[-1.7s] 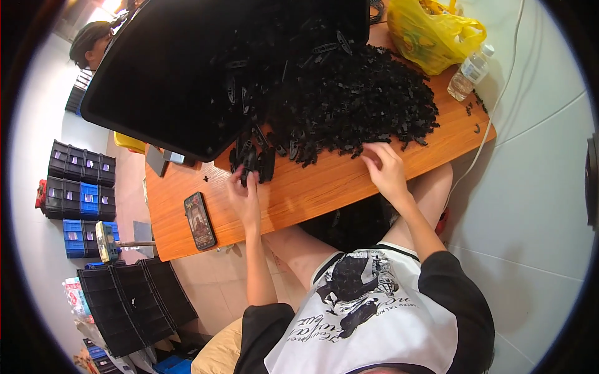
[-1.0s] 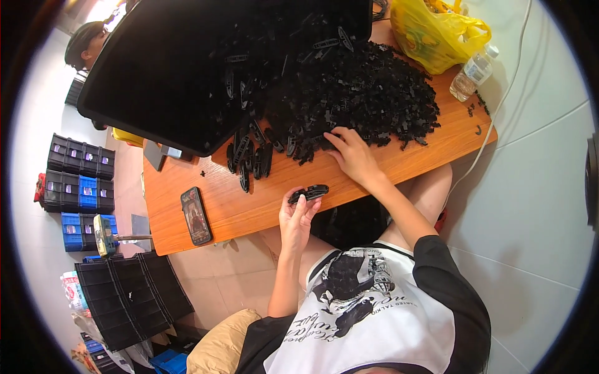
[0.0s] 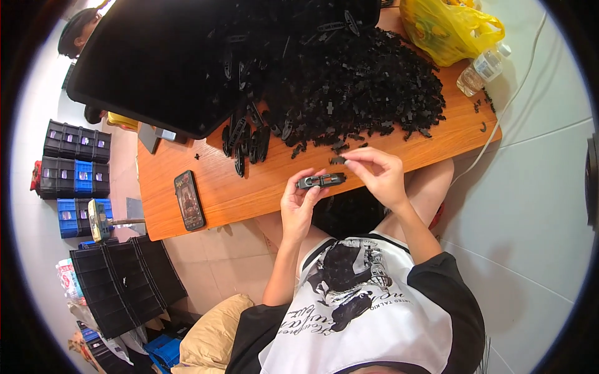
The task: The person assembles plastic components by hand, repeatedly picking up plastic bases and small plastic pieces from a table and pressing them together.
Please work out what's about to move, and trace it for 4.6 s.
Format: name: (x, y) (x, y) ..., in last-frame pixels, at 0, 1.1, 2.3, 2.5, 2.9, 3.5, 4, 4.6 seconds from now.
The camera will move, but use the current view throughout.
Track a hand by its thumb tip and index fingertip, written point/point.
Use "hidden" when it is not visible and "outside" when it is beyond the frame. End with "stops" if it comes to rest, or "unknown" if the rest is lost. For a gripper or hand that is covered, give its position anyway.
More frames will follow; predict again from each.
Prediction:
black oblong plastic base: (321, 180) (310, 192) (326, 224) hidden hidden hidden hidden hidden
small black plastic piece: (337, 161) (319, 191) hidden hidden hidden hidden hidden hidden
black oblong plastic base: (240, 163) (240, 163) (240, 163) (240, 163) (239, 169) (312, 195) (310, 201) (307, 206)
small black plastic piece: hidden hidden hidden hidden (360, 149) (331, 182) (321, 193) (317, 202)
left hand: (316, 186)/(312, 170) (310, 196)/(302, 174) (317, 228)/(315, 211) (258, 181)/(247, 173) (240, 178)/(235, 173) (315, 204)/(306, 185) (313, 206)/(306, 187) (310, 210)/(304, 192)
right hand: (351, 164)/(347, 156) (330, 196)/(328, 189) (343, 231)/(336, 214) (355, 219)/(350, 205) (369, 154)/(369, 146) (338, 185)/(337, 178) (330, 197)/(327, 188) (329, 206)/(327, 201)

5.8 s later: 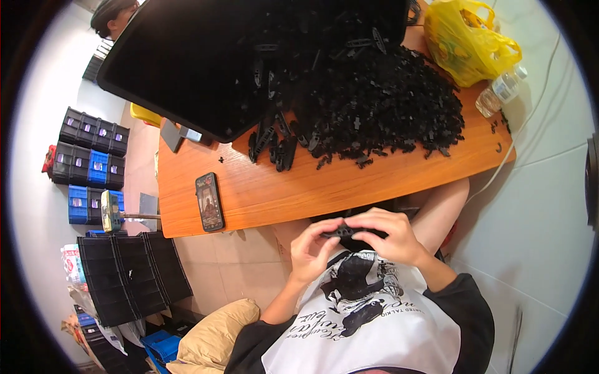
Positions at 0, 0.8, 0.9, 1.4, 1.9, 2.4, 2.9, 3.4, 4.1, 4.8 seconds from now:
black oblong plastic base: hidden (267, 140) (266, 139) (248, 175) (251, 172) (250, 175) (285, 166) (324, 157) (323, 180) (332, 172)
small black plastic piece: hidden hidden hidden hidden hidden hidden (447, 153) (337, 158) (329, 171) hidden
left hand: (335, 239)/(333, 226) (270, 143)/(263, 138) (268, 143)/(261, 138) (252, 173)/(248, 168) (252, 173)/(247, 167) (248, 176)/(245, 169) (270, 165)/(282, 152) (306, 157)/(324, 138) (323, 155)/(345, 171) (316, 160)/(335, 162)
right hand: (356, 237)/(351, 223) (396, 213)/(395, 198) (406, 197)/(404, 181) unknown

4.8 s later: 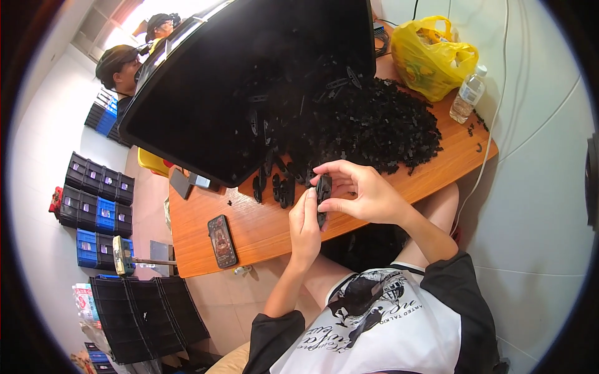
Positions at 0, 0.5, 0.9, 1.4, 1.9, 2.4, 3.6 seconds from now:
black oblong plastic base: (323, 197) (340, 222) hidden hidden hidden hidden hidden
black oblong plastic base: (276, 188) (276, 188) (276, 188) (275, 196) (266, 199) (302, 196) (334, 193)
small black plastic piece: hidden hidden hidden (353, 190) (361, 197) (351, 176) (336, 198)
left hand: (309, 190)/(325, 189) (330, 220)/(340, 221) (296, 215)/(296, 211) (282, 195)/(279, 190) (280, 207)/(273, 200) (300, 204)/(289, 192) (327, 205)/(311, 181)
right hand: (323, 208)/(316, 174) (343, 225)/(335, 205) (374, 240)/(366, 230) (360, 192)/(361, 186) (369, 198)/(368, 195) (359, 181)/(363, 170) (351, 203)/(348, 195)

